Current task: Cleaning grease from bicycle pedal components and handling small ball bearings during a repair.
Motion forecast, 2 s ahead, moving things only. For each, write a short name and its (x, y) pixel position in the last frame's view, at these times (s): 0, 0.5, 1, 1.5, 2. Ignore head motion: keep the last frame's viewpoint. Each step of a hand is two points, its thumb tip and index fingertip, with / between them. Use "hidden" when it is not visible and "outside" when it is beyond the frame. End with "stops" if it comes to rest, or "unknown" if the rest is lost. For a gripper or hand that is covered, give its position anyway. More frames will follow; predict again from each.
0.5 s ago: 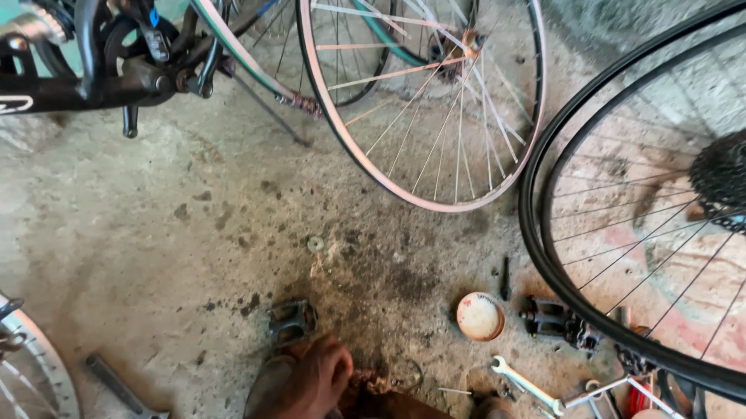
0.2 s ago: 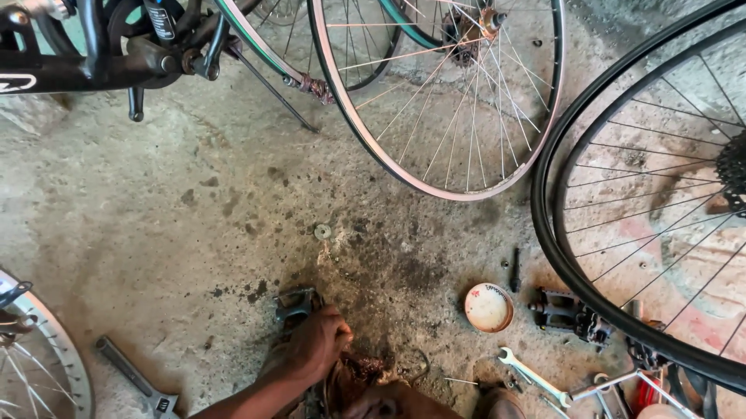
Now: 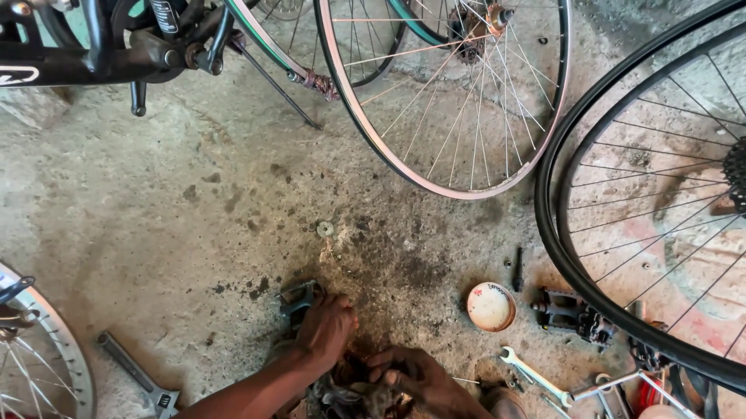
black bicycle pedal: (301, 303) (301, 303) (301, 303) (327, 311) (447, 373)
left hand: (325, 319)/(327, 332) (332, 379)/(342, 382) (327, 329)/(298, 273) (349, 327)/(323, 282) (413, 395)/(429, 345)
right hand: (386, 376)/(372, 368) (392, 393)/(390, 387) (394, 380)/(404, 376) (385, 374)/(388, 359) outside

